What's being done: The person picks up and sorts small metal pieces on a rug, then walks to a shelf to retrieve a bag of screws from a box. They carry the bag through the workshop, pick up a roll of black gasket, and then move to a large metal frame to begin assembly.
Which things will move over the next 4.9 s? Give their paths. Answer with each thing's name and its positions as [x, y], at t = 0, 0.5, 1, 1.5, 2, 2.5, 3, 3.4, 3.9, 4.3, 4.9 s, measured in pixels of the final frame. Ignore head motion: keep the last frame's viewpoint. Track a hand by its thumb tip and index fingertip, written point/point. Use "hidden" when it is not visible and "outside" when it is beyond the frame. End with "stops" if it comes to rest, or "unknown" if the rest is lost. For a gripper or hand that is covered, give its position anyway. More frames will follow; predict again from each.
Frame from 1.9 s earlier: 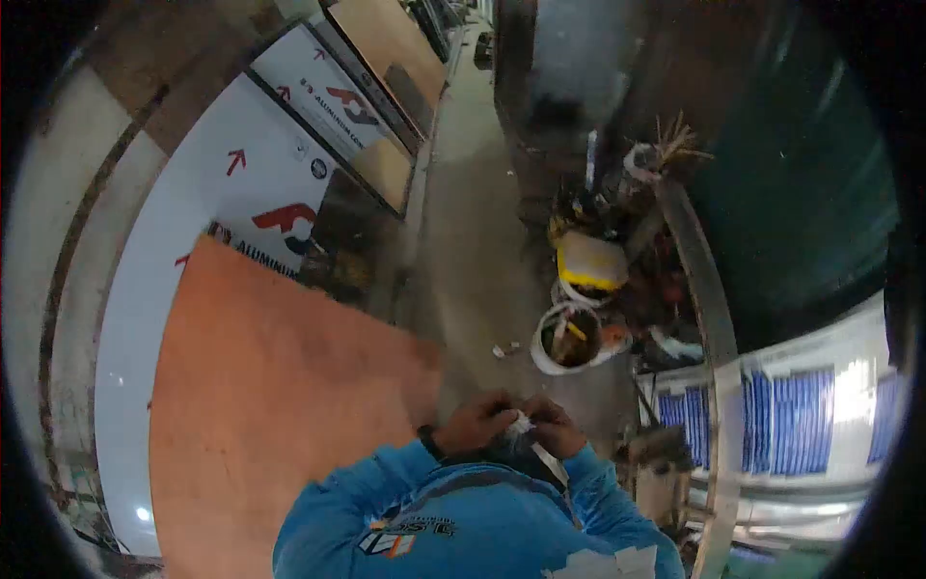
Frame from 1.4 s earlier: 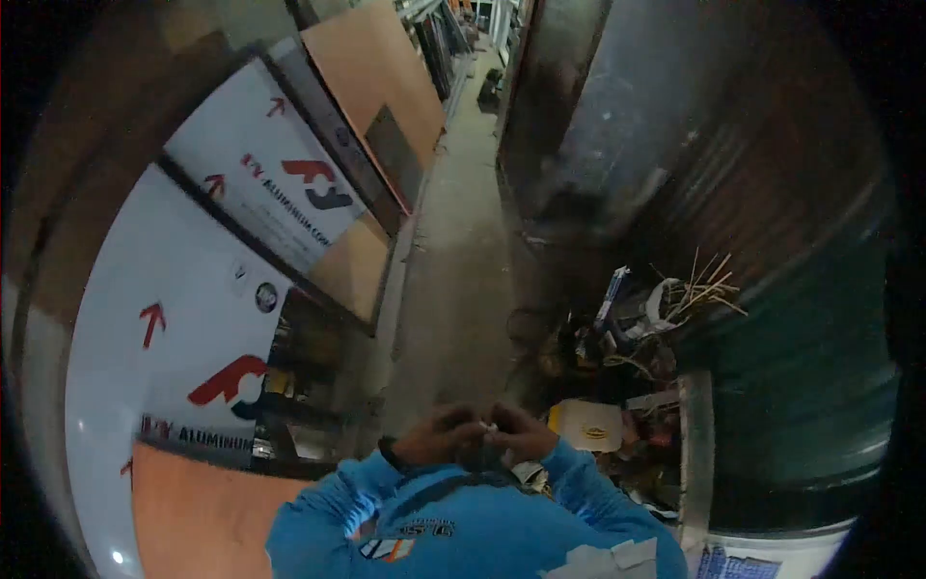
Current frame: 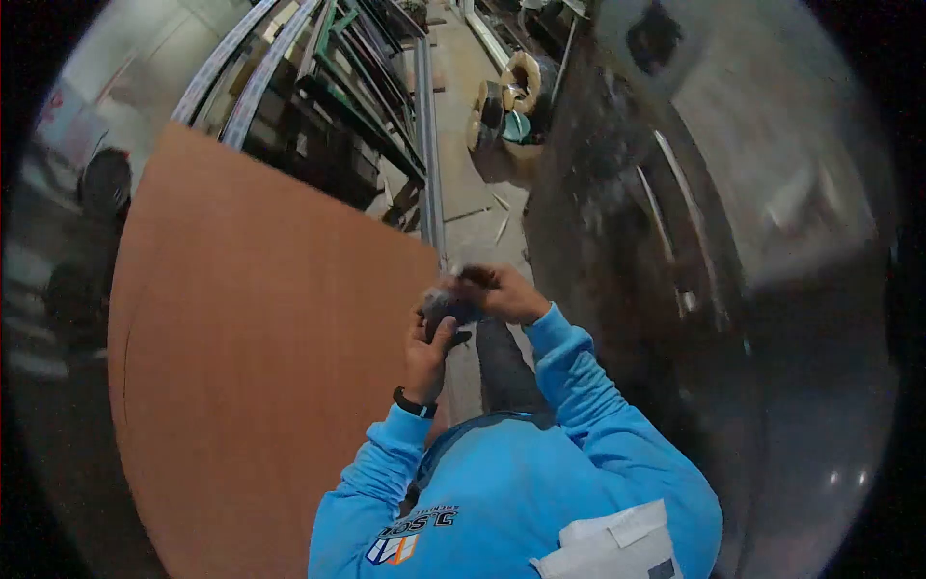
small plastic bag of screws: [450, 303] [461, 87] [466, 4] outside outside outside outside hidden hidden hidden hidden
left hand: [448, 318]/[440, 297] [411, 70]/[411, 71] [428, 9]/[427, 11] outside outside outside outside outside outside outside/[447, 5] [476, 48]/[482, 57]
right hand: [455, 288]/[449, 285] [460, 76]/[457, 86] outside/[463, 2] outside outside outside outside outside outside outside [412, 12]/[410, 16]

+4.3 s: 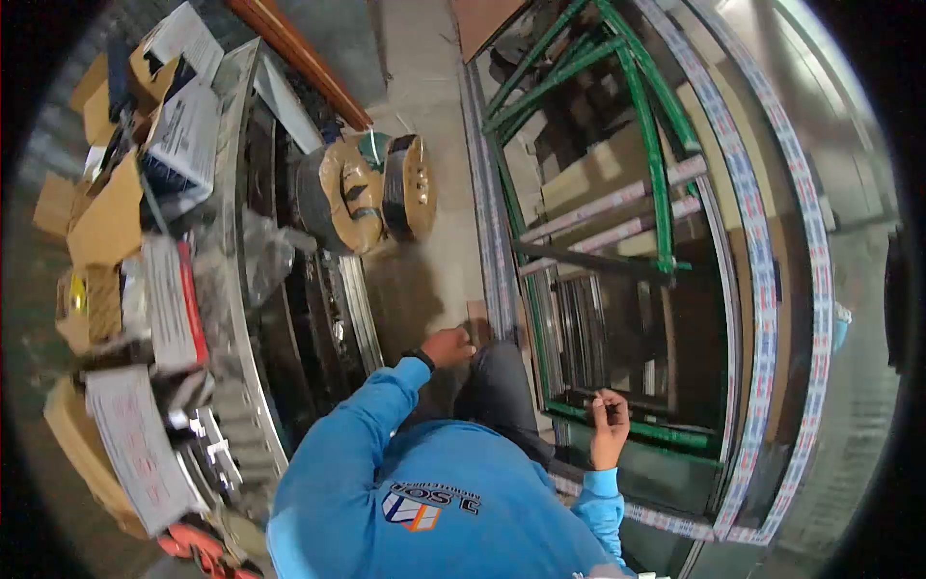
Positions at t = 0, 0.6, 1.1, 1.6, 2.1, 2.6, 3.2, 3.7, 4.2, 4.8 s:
left hand: [474, 350]/[464, 340] [411, 120]/[403, 126] [426, 25]/[418, 34] outside outside outside outside outside outside outside
right hand: [601, 399]/[603, 394] [515, 43]/[516, 43] outside/[492, 3] outside outside outside outside outside outside outside

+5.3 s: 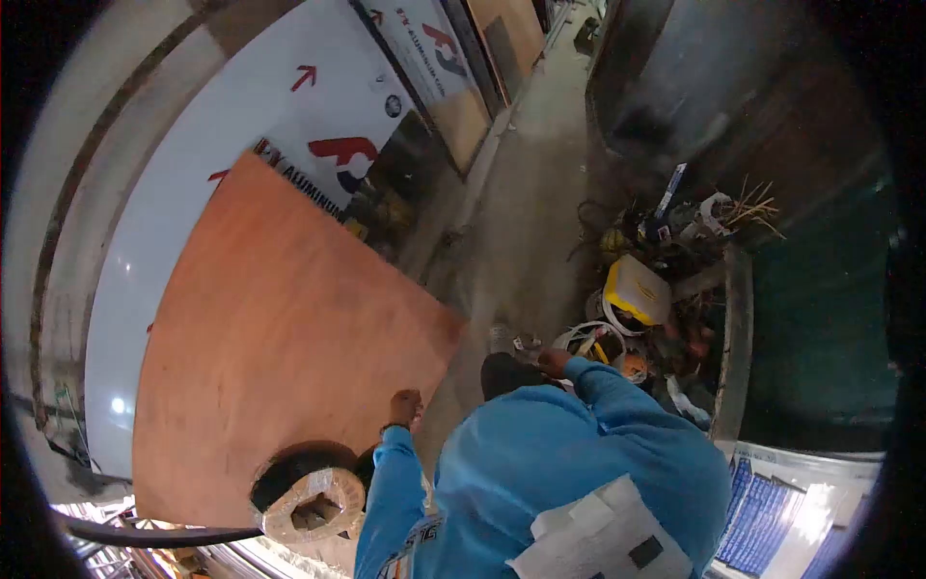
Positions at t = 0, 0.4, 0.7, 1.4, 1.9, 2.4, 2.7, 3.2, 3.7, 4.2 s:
black rectangular window frame: [434, 69] [434, 69] [434, 69] [432, 22] outside outside outside outside outside hidden
left hand: [422, 396]/[422, 399] [428, 231]/[420, 237] [408, 67]/[384, 70] [406, 8]/[407, 14] outside outside outside outside [578, 99]/[584, 107] [583, 142]/[589, 154]
right hand: [536, 369]/[541, 364] [586, 280]/[591, 276] [612, 235]/[613, 240] [607, 135]/[607, 140] [588, 68]/[589, 71] [592, 43]/[594, 46] [598, 43]/[599, 46] [564, 26]/[568, 30] [525, 47]/[530, 49] [491, 101]/[489, 104]

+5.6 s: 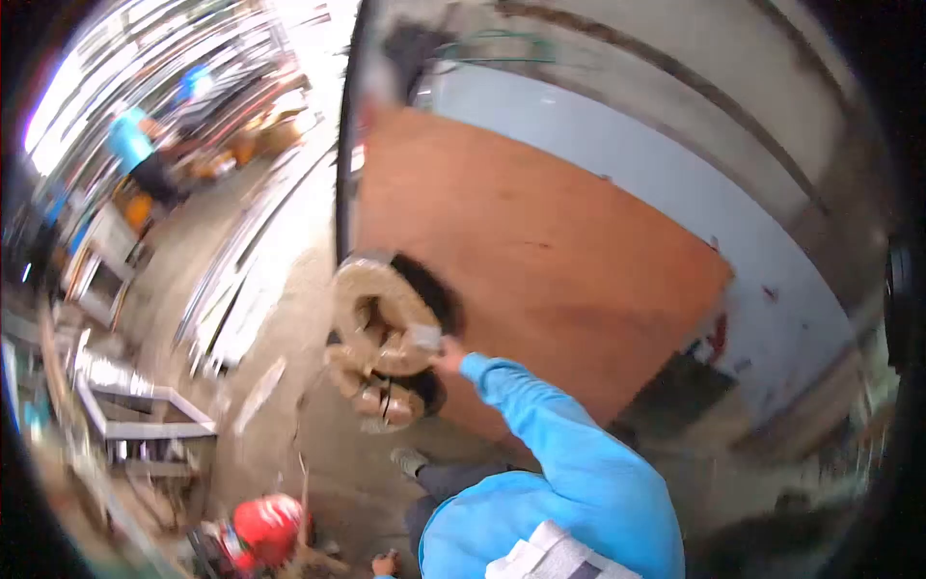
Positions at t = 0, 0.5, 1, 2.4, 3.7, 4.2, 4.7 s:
paper-wrapped black gasket roll: [386, 311] [386, 311] [397, 317] [379, 357] [256, 480] [258, 496] [258, 496]
black gasket roll in torn paper: [379, 388] [379, 388] [379, 388] [379, 388] [379, 388] [379, 388] [381, 367]
left hand: [385, 542]/[389, 544] [311, 410]/[305, 408] [408, 280]/[410, 259] [319, 351]/[327, 351] [211, 499]/[212, 490] [234, 467]/[239, 467] [340, 387]/[354, 394]
right hand: [427, 360]/[430, 346] [423, 443]/[432, 439] [390, 546]/[389, 553] [369, 325]/[376, 340] [206, 468]/[219, 467] [253, 450]/[261, 447] [375, 351]/[393, 343]

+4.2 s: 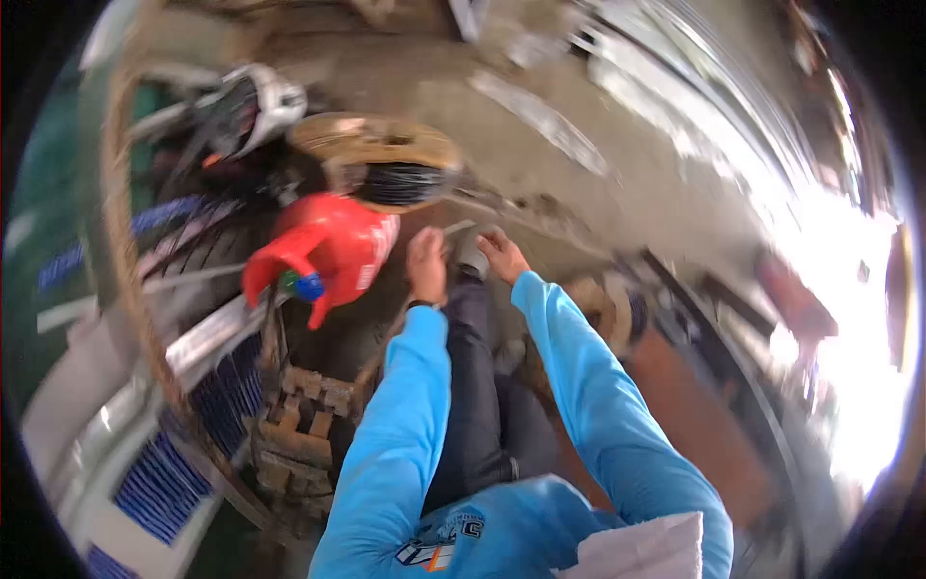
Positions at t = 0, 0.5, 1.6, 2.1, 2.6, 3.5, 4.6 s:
black gasket roll in torn paper: [603, 311] [625, 353] [584, 353] [536, 202] [455, 119] hidden hidden
long black aluminium profile: [723, 347] [723, 347] [723, 347] [723, 347] [723, 347] [763, 431] hidden
left hand: [437, 236]/[437, 229] [584, 365]/[570, 363] [533, 332]/[535, 330] [460, 206]/[479, 190] [413, 159]/[419, 169] [768, 445]/[779, 429] unknown
right hand: [480, 243]/[484, 239] [613, 391]/[615, 396] [596, 359]/[581, 354] [546, 187]/[553, 170] [432, 194]/[445, 177] [770, 521]/[766, 528] unknown

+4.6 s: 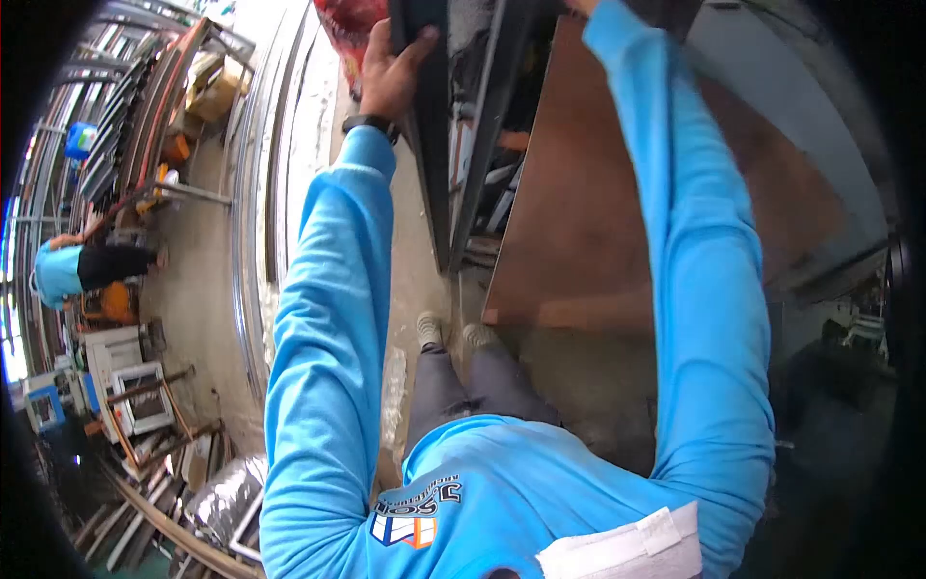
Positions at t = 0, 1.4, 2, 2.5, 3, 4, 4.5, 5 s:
long black aluminium profile: hidden outside hidden outside [251, 101] [272, 472] [205, 471] hidden

